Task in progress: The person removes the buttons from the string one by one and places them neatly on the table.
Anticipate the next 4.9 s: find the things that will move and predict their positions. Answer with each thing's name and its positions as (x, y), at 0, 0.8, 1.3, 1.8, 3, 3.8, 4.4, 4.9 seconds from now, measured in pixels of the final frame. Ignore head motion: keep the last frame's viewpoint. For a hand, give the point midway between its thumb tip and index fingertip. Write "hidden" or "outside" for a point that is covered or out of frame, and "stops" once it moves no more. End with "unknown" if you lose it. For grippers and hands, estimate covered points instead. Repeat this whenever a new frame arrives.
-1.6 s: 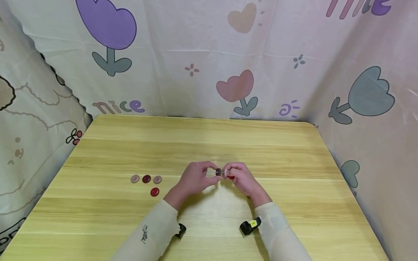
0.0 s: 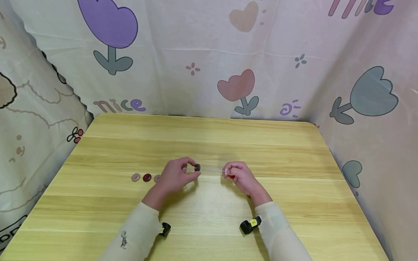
gray-brown button: (197, 167) (187, 167) (181, 167) (175, 168) (162, 168) (148, 175) (143, 183) (142, 187)
white string: (212, 170) (206, 170) (203, 170) (200, 170) (194, 171) (219, 179) (220, 190) (220, 191)
left hand: (194, 172) (183, 171) (177, 172) (171, 172) (158, 173) (144, 180) (137, 188) (137, 192)

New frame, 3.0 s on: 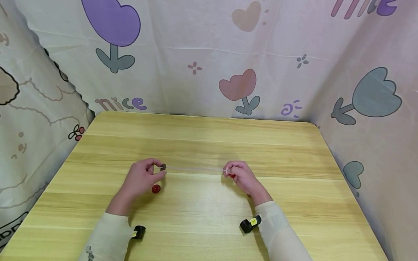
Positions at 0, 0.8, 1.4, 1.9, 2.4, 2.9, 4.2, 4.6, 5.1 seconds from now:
gray-brown button: (163, 167) (149, 173) (144, 182) (143, 186) (144, 186) (145, 186) hidden (145, 187) (145, 187)
white string: (195, 170) (219, 178) (221, 189) stops
left hand: (159, 172) (145, 179) (138, 187) (138, 190) (138, 191) (139, 190) (183, 166) (198, 168) (210, 173)

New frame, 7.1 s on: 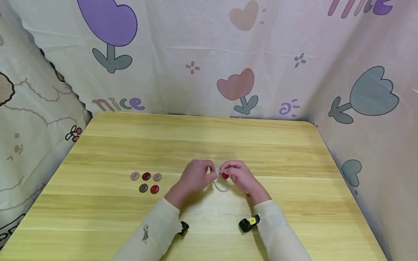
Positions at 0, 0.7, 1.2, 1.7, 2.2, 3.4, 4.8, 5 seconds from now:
red button: (225, 175) (222, 173) (221, 173) (219, 175) (218, 174) (217, 171) stops
white string: (219, 189) (215, 182) (212, 181) stops
left hand: (210, 176) (207, 170) (210, 171) (203, 171) (203, 177) (201, 174) (200, 171) (199, 170)
right hand: (219, 173) (214, 174) (211, 176) (211, 180) (213, 179) (215, 177) (215, 171) (215, 172)

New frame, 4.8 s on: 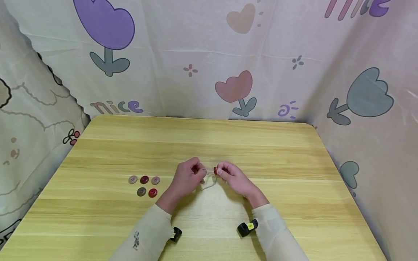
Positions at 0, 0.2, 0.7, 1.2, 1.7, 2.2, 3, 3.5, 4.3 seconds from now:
red button: (216, 170) (216, 171) (215, 173) (213, 171) (215, 171) (213, 173) (210, 173) (204, 172) (193, 171)
white string: (209, 186) (210, 186) (210, 186) (211, 185) (211, 185) (211, 187) (211, 188) (204, 189) (199, 176)
left hand: (198, 173) (197, 172) (202, 175) (203, 174) (203, 170) (208, 175) (207, 177) (201, 177) (190, 176)

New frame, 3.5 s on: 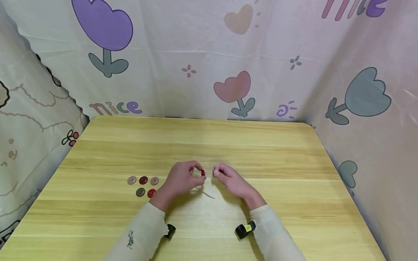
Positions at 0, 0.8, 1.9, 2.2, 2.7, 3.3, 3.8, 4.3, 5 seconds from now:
red button: (202, 173) (192, 171) (179, 170) (175, 170) (169, 170) (159, 170) (153, 171) (146, 173) (138, 177)
white string: (203, 189) (198, 176) (196, 172) (195, 172) (192, 172) (188, 172) (184, 172) (182, 173) (185, 178)
left hand: (200, 177) (189, 176) (175, 175) (171, 175) (165, 175) (156, 175) (149, 177) (145, 178) (134, 181)

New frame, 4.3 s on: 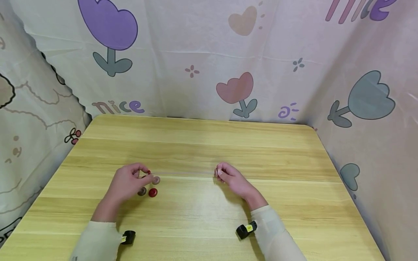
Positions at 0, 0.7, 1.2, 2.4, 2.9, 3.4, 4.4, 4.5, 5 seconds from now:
red button: (148, 172) (140, 176) (132, 184) (129, 190) stops
white string: (184, 173) (187, 178) (187, 178) (188, 178) (188, 179) (188, 178) (204, 178) stops
left hand: (147, 177) (136, 180) (128, 188) (124, 193) (133, 181) (156, 174) (192, 176) (194, 178) (198, 181)

